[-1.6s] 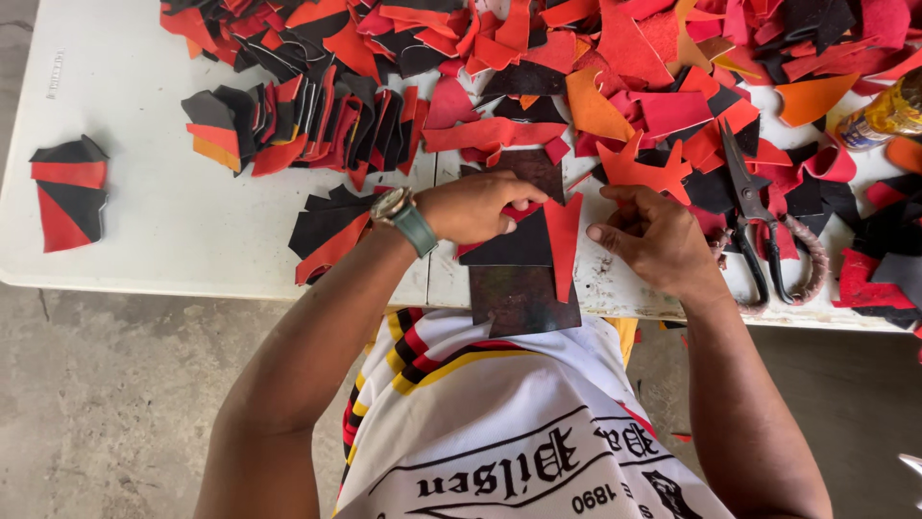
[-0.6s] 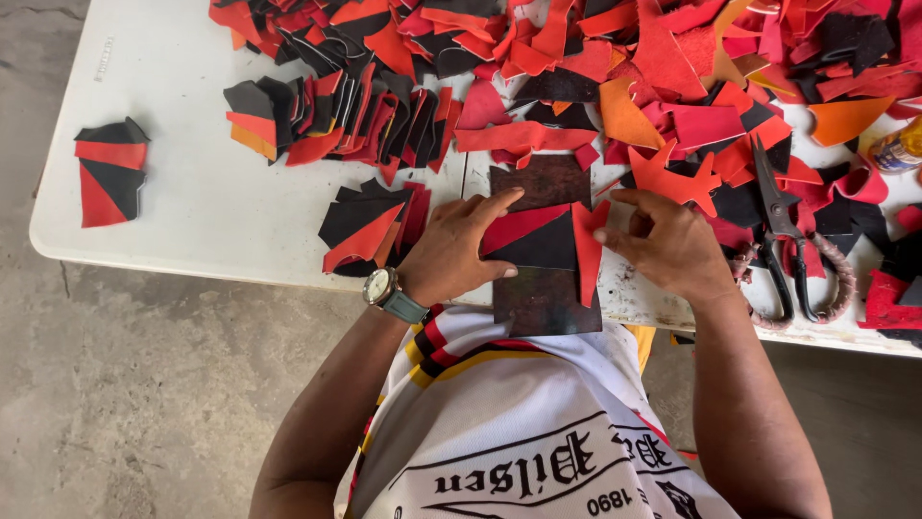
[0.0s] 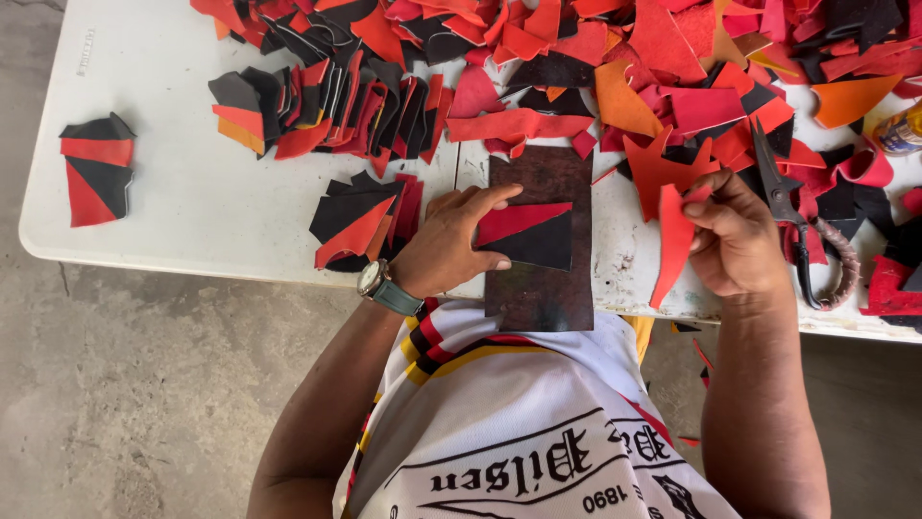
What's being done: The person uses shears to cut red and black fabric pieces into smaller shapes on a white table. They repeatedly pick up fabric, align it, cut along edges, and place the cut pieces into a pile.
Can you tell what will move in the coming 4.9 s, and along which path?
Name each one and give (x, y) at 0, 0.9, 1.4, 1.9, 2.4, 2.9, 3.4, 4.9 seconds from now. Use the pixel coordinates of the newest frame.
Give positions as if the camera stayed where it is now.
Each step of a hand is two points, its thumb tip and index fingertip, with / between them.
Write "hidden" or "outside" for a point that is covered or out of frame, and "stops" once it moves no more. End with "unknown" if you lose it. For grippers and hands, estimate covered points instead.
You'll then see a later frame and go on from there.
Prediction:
crimson and black joined patch: (527, 232) (533, 231) (533, 229) (533, 229) (542, 228) stops
tapered orange-red piece with notched end: (673, 241) (674, 232) (671, 206) (678, 165) (669, 165) (588, 228) (605, 249) (586, 237)
left hand: (507, 273)/(518, 187) (502, 266)/(506, 170) (492, 281)/(489, 165) (518, 248)/(518, 192) (555, 260)/(564, 217) (554, 260)/(564, 214) (553, 261)/(564, 215) (546, 262)/(572, 228)
right hand: (698, 208)/(705, 196) (696, 205)/(692, 180) (705, 210)/(712, 174) (695, 198)/(709, 190) (672, 207)/(692, 180) (605, 240)/(613, 226) (613, 224)/(612, 204) (619, 287)/(621, 269)

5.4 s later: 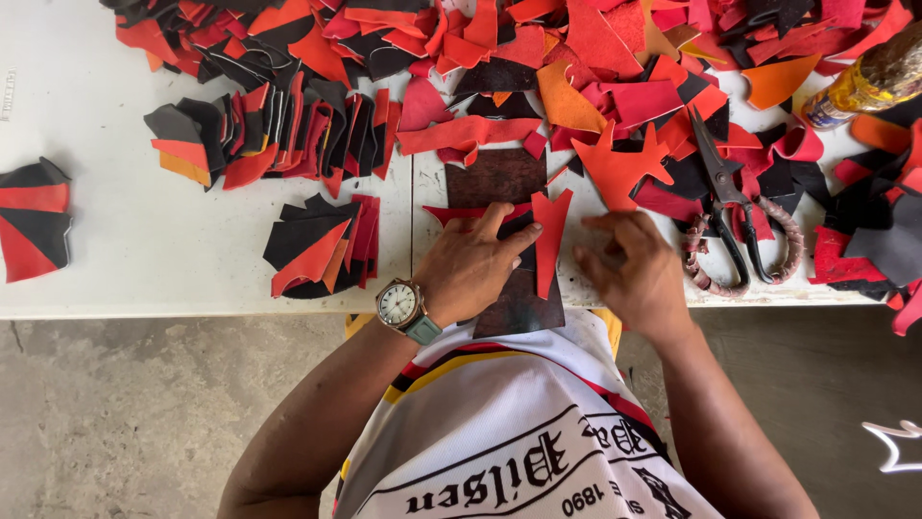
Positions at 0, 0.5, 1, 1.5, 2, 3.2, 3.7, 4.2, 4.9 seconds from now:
crimson and black joined patch: (510, 226) (510, 224) (489, 227) (502, 232) (508, 228) stops
tapered orange-red piece with notched end: (549, 235) (546, 239) (580, 215) (613, 232) (738, 156) stops
broad pointed orange-red piece: hidden hidden hidden hidden hidden (797, 122) (571, 216) stops
shears with wrapped handles: (726, 199) (726, 199) (726, 199) (726, 199) (726, 199) (726, 199) (726, 199) (746, 204) outside
star-shaped orange-red piece: (621, 166) (621, 166) (621, 166) (621, 166) (621, 166) (621, 166) (621, 166) (621, 166) (611, 189)
left hand: (513, 264)/(534, 227) (513, 265)/(534, 228) (560, 264)/(555, 232) (500, 233)/(511, 200) (498, 250)/(511, 208) (503, 249)/(507, 214) (517, 239)/(507, 202) (517, 256)/(507, 207) (629, 205)/(622, 166)
right hand: (578, 254)/(588, 225) (552, 220)/(578, 204) (609, 198)/(620, 186) (644, 218)/(648, 201) (614, 103)/(638, 66) (748, 148)/(757, 145) (614, 233)/(631, 201) (736, 224)/(778, 182) (729, 231)/(767, 206)

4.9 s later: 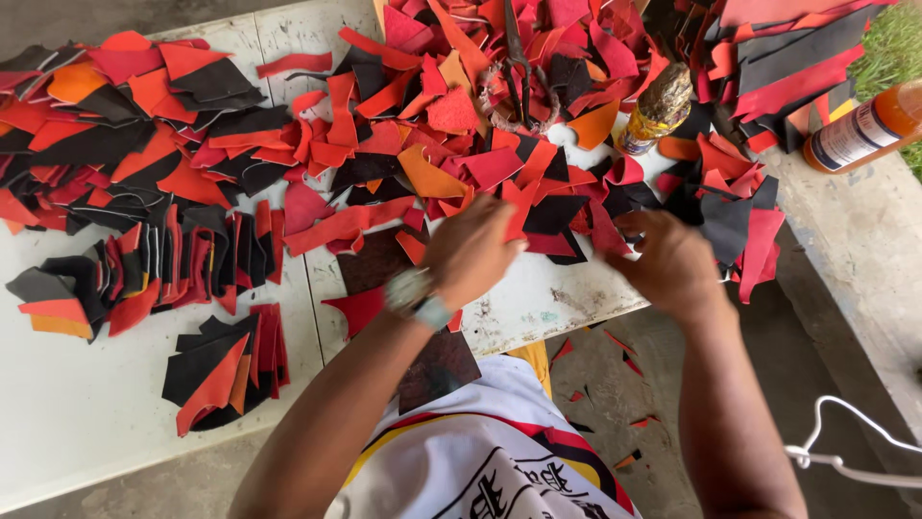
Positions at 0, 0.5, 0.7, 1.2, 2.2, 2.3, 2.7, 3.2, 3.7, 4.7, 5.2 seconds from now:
star-shaped orange-red piece: (484, 243) (490, 254) (475, 239) (455, 223) hidden hidden hidden hidden hidden hidden hidden
crimson trapezoid piece: hidden hidden hidden (614, 217) (528, 289) stops
small curved crimson piece: hidden hidden hidden hidden (616, 222) (620, 230) (598, 268) (605, 275) stops
angular black piece: hidden hidden hidden (539, 186) (539, 186) (539, 186) (543, 190) (511, 153) (510, 155) (537, 254) (533, 258)
dark crimson wedge piece: hidden hidden hidden hidden hidden hidden hidden hidden (621, 189) (584, 252) (584, 252)
left hand: (516, 248)/(500, 215) (518, 225)/(519, 197) (487, 229)/(504, 197) (471, 206)/(481, 178) (462, 191)/(473, 161) (465, 193)/(474, 163) (522, 223)/(521, 181) (501, 170)/(498, 159) (501, 171)/(496, 161) (524, 285)/(514, 245) (474, 269)/(467, 233)
right hand: (602, 249)/(624, 221) (556, 266)/(571, 232) (557, 246)/(565, 234) (635, 223)/(631, 227) (620, 231)/(627, 218) (640, 229)/(644, 214) (613, 256)/(618, 236) (593, 196)/(602, 171) (658, 175)/(657, 172) (625, 186)/(608, 170) (663, 168)/(661, 150)

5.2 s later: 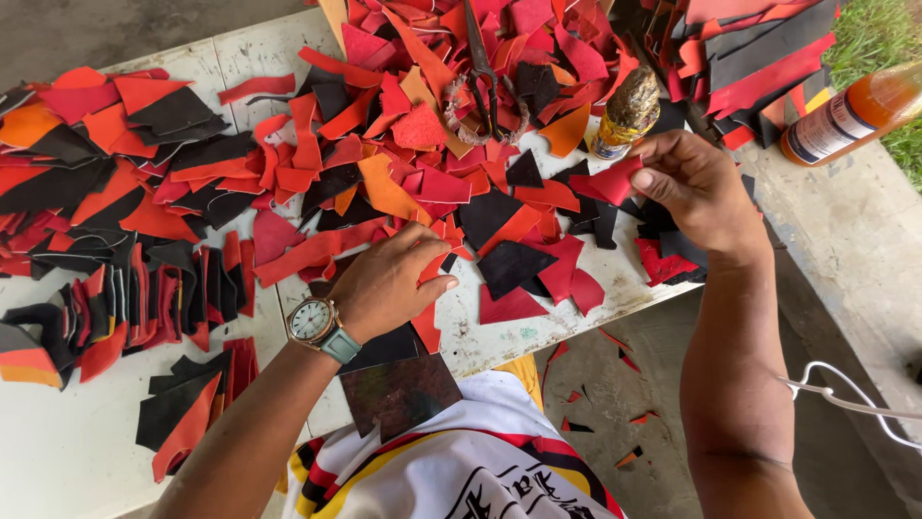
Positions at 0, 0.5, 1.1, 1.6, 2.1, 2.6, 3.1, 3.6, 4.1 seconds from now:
crimson and black joined patch: (375, 340) (375, 340) (375, 340) (375, 340) (375, 340) (381, 331) (393, 323) stops
broad pointed orange-red piece: (425, 324) (425, 324) (425, 324) (435, 300) (489, 272) hidden hidden hidden hidden
crimson triangular piece: (608, 182) (617, 186) (474, 230) (495, 262) (530, 245) (481, 270) (463, 259) (440, 305) (440, 303)
left hand: (453, 286)/(444, 249) (448, 290)/(439, 255) (432, 239)/(426, 228) (409, 280)/(420, 277) (484, 259)/(485, 254) (395, 332)/(397, 307) (412, 344)/(419, 313) (409, 346)/(416, 309) (409, 345)/(420, 304)
right hand: (637, 172)/(634, 153) (621, 167)/(631, 152) (492, 237)/(489, 195) (509, 279)/(504, 238) (533, 278)/(531, 239) (489, 281)/(482, 273) (476, 262)/(473, 251) (450, 315)/(444, 281) (450, 314)/(444, 279)

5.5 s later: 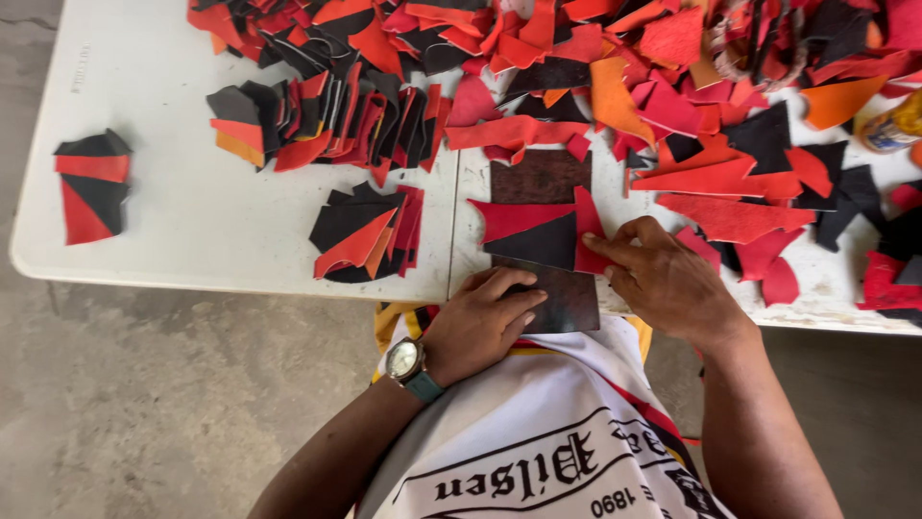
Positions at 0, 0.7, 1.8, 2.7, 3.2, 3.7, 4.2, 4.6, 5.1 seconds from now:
crimson triangular piece: (589, 235) (590, 231) (592, 246) (589, 250) (589, 250) (613, 244) (597, 227) (599, 232) (607, 241)
left hand: (529, 319)/(542, 297) (560, 265)/(568, 230) (561, 268)/(564, 220) (560, 268)/(563, 222) (559, 267)/(561, 211) (560, 261)/(550, 196) (557, 265)/(552, 219) (553, 255)/(548, 216) (552, 255)/(548, 217)
right hand: (613, 277)/(589, 238) (591, 276)/(593, 235) (588, 235)/(595, 195) (590, 233)/(595, 213) (595, 232)/(594, 209) (619, 242)/(626, 215) (610, 236)/(594, 223) (610, 249)/(606, 232) (617, 253)/(611, 246)

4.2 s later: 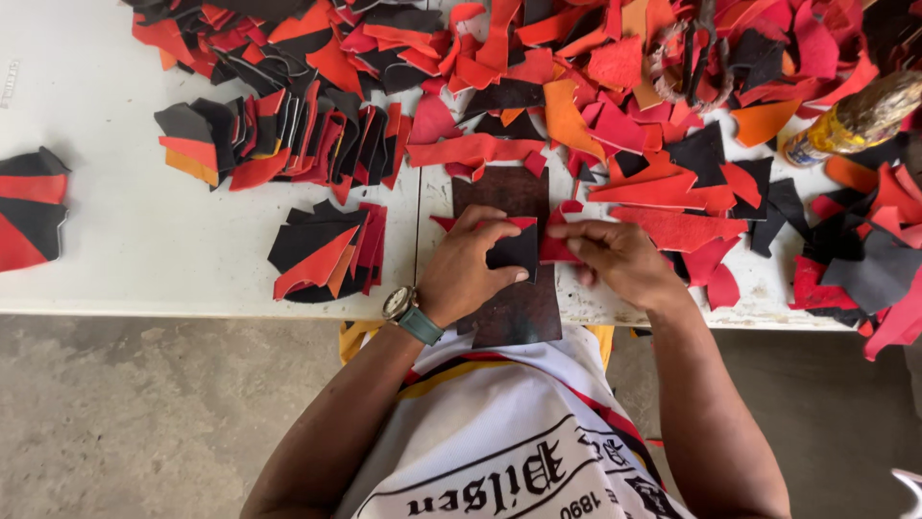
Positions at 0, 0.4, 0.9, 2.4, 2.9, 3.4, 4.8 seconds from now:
crimson and black joined patch: (504, 244) (503, 245) (501, 244) (485, 240) (503, 246) stops
crimson triangular piece: (556, 239) (558, 244) (566, 253) (649, 273) stops
long angular orange-red piece: hidden hidden hidden (653, 26) (567, 170) (545, 168) (548, 262)
left hand: (521, 277)/(514, 232) (516, 267)/(510, 230) (515, 267)/(510, 231) (533, 280)/(531, 246) (543, 114)/(569, 138) (555, 171)/(553, 180) (530, 288)/(516, 277)
right hand: (570, 248)/(555, 235) (570, 260)/(566, 244) (577, 263)/(571, 256) outside/(602, 28) (531, 186)/(529, 112) (549, 231)/(580, 171) (557, 216)/(563, 188)

